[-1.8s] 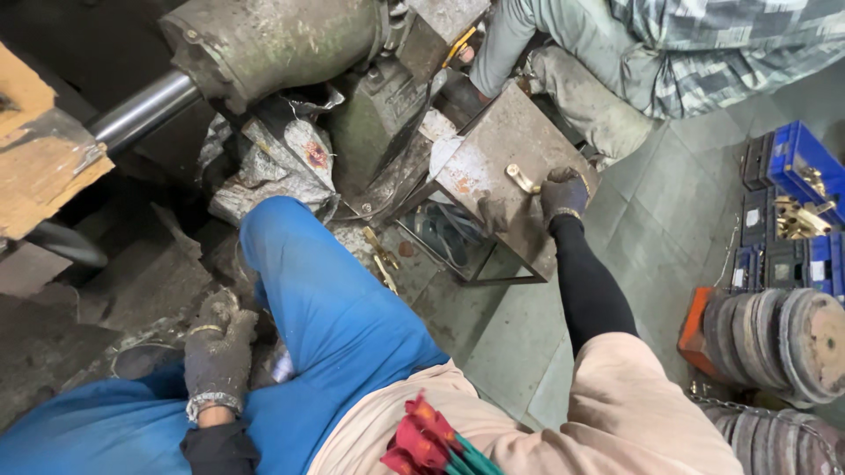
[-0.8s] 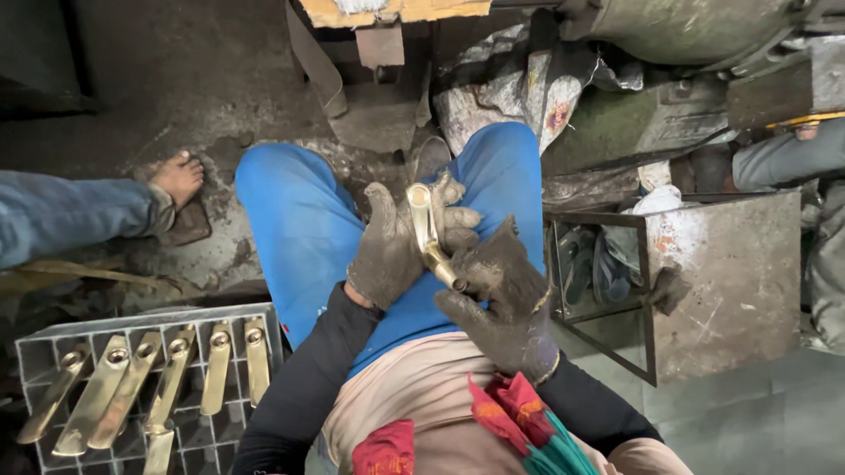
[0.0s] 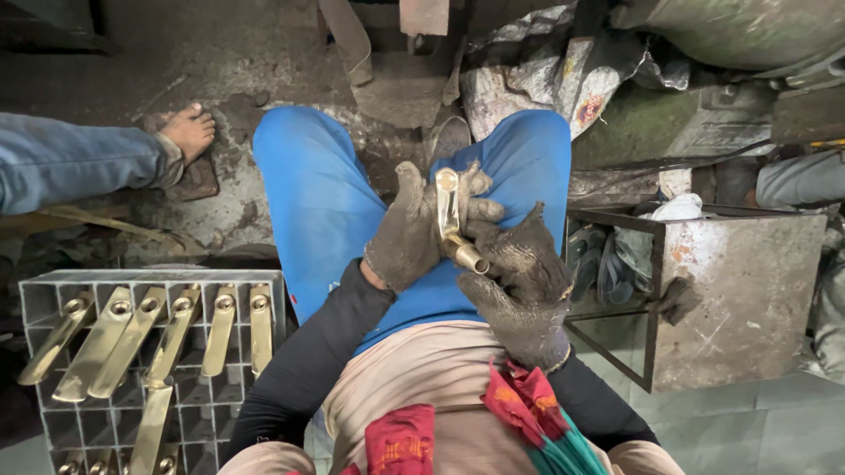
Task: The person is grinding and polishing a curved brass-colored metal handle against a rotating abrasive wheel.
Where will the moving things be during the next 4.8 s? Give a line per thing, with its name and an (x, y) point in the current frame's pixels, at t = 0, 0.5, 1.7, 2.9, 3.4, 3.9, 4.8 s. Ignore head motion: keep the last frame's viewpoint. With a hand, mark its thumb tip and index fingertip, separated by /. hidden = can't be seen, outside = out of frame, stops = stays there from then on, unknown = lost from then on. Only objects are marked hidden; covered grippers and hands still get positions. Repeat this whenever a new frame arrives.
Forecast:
curved brass handle: (452, 232) (450, 230) (445, 130) (444, 104) (446, 125) (460, 130) (525, 306)
left hand: (406, 165)/(488, 182) (409, 162)/(483, 179) (436, 120)/(443, 123) (431, 104)/(436, 102) (440, 103)/(427, 111) (431, 103)/(425, 110) (527, 293)/(537, 240)
right hand: (462, 281)/(473, 246) (461, 289)/(476, 248) (440, 153)/(438, 143) (429, 106)/(423, 95) (439, 154)/(435, 135) (423, 129)/(413, 119) (486, 282)/(491, 273)

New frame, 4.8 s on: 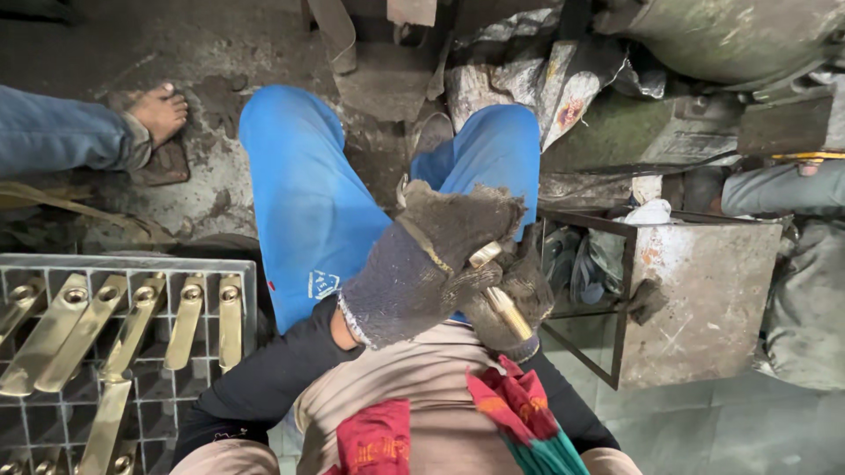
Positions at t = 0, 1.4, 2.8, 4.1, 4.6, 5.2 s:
curved brass handle: (494, 284) (436, 111) (417, 167) (394, 109) (392, 133) (399, 105)
left hand: (495, 267)/(507, 211) (411, 72)/(401, 83) (408, 130)/(415, 114) (385, 47)/(396, 48) (385, 112)/(399, 88) (386, 94)/(392, 70)
right hand: (455, 261)/(461, 253) (397, 120)/(389, 99) (403, 159)/(398, 141) (395, 71)/(396, 35) (389, 96)/(399, 93) (406, 101)/(394, 96)

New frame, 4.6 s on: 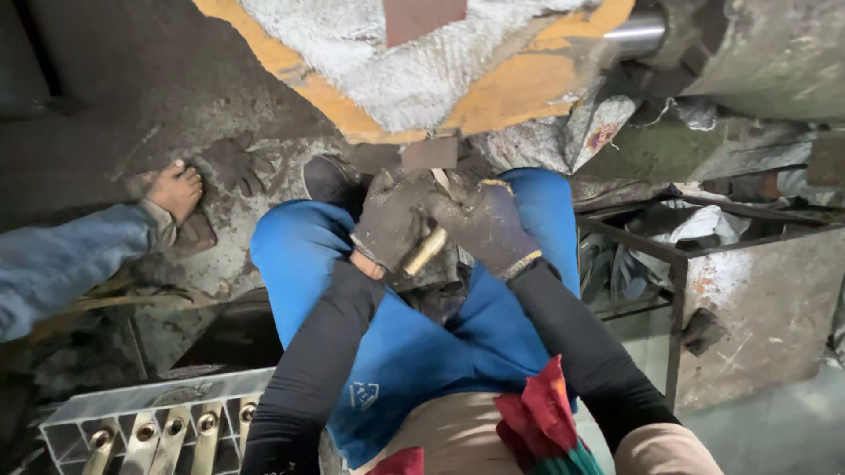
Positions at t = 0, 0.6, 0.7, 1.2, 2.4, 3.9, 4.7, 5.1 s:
curved brass handle: (433, 235) (437, 209) (476, 287) (553, 436) (503, 329) (521, 240) (540, 240) (481, 163)
small dark polishing block: (701, 331) (701, 331) (701, 331) (701, 331) (701, 331) (748, 311) (715, 319) (715, 319)
left hand: (421, 206)/(433, 181) (425, 209)/(427, 181) (436, 264)/(453, 250) (566, 454)/(571, 416) (484, 334)/(493, 320) (471, 227)/(482, 200) (475, 222)/(493, 206) (435, 145)/(450, 146)
right hand: (427, 204)/(434, 191) (442, 196)/(429, 193) (467, 266)/(459, 253) (519, 398)/(521, 338) (619, 304)/(618, 286) (733, 287)/(730, 291) (547, 275)/(516, 249) (494, 166)/(464, 161)

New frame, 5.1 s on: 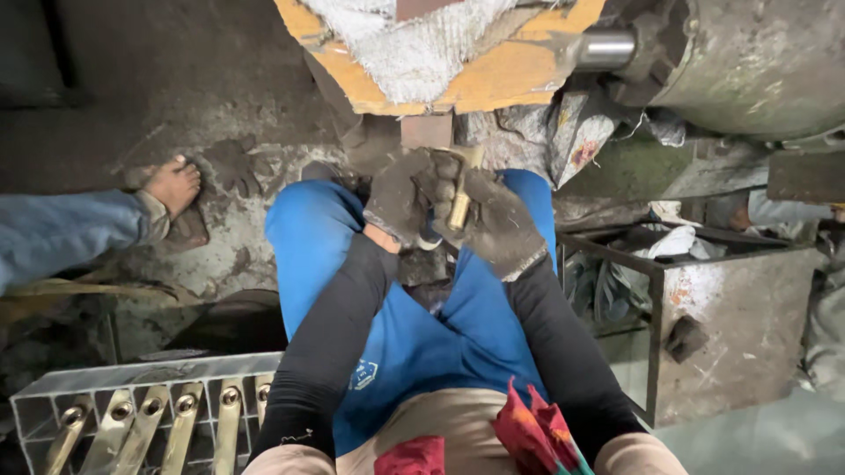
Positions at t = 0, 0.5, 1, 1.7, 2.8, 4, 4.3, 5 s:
curved brass handle: (465, 172) (451, 168) (430, 185) (508, 326) (408, 222) (423, 152) (447, 199) (486, 364)
left hand: (423, 155)/(437, 156) (408, 154)/(419, 155) (392, 156)/(394, 155) (456, 304)/(472, 276) (364, 172)/(369, 175) (393, 129)/(388, 129) (432, 159)/(432, 158) (423, 390)/(432, 346)
right hand: (476, 171)/(448, 167) (457, 161)/(431, 157) (439, 156)/(410, 160) (510, 367)/(481, 331) (450, 203)/(440, 200) (453, 148)/(456, 143) (491, 189)/(475, 195) (497, 301)/(475, 277)

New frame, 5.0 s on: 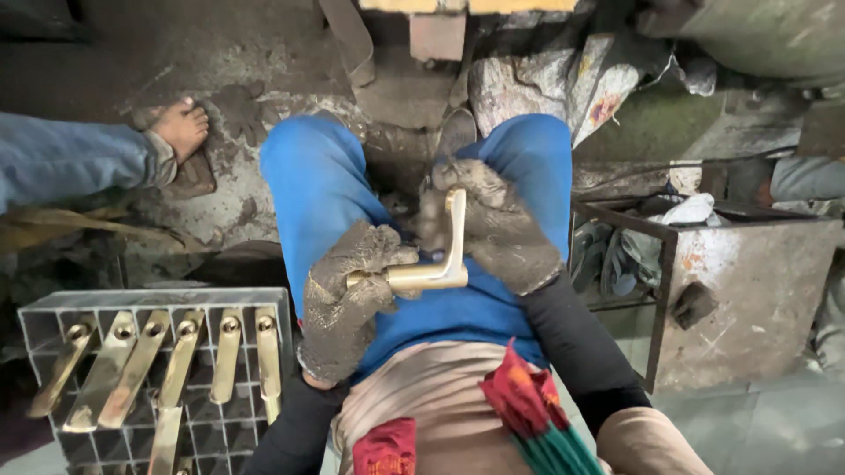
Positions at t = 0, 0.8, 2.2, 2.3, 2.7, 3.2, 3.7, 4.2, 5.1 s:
curved brass handle: (450, 272) (417, 111) (520, 290) (539, 323) (540, 316) (504, 294) (452, 241) (418, 114) (424, 107)
left hand: (379, 289)/(396, 254) (363, 101)/(356, 93) (443, 296)/(446, 246) (462, 330)/(459, 275) (465, 327)/(462, 289) (438, 296)/(445, 261) (389, 190)/(396, 163) (391, 92)/(389, 95) (405, 87)/(401, 87)
right hand: (466, 204)/(445, 183) (407, 125)/(420, 118) (601, 209)/(527, 198) (642, 248)/(551, 218) (648, 252)/(551, 222) (567, 246)/(510, 206) (480, 204)/(480, 168) (432, 120)/(429, 103) (431, 107)/(428, 93)

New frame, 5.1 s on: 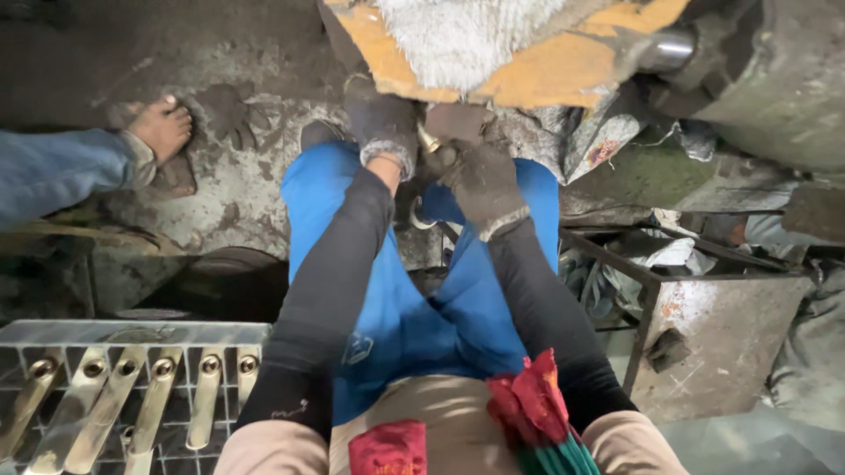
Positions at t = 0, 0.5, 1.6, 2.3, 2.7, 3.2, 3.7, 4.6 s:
curved brass handle: (430, 142) (480, 354) (427, 160) (419, 145) (421, 148) (446, 204) (544, 442) (433, 153)
small dark polishing block: (667, 348) (667, 348) (667, 348) (667, 348) (667, 348) (667, 348) (667, 348) (665, 317)
left hand: (410, 113)/(405, 111) (442, 293)/(459, 288) (393, 118)/(393, 110) (410, 129)/(404, 125) (407, 126)/(401, 120) (407, 141)/(422, 144) (526, 396)/(538, 375) (379, 153)/(379, 147)
right hand: (443, 156)/(441, 140) (524, 309)/(534, 286) (441, 178)/(446, 159) (430, 151)/(433, 139) (428, 153)/(432, 144) (481, 212)/(494, 187) (581, 416)/(607, 353) (676, 322)/(662, 299)

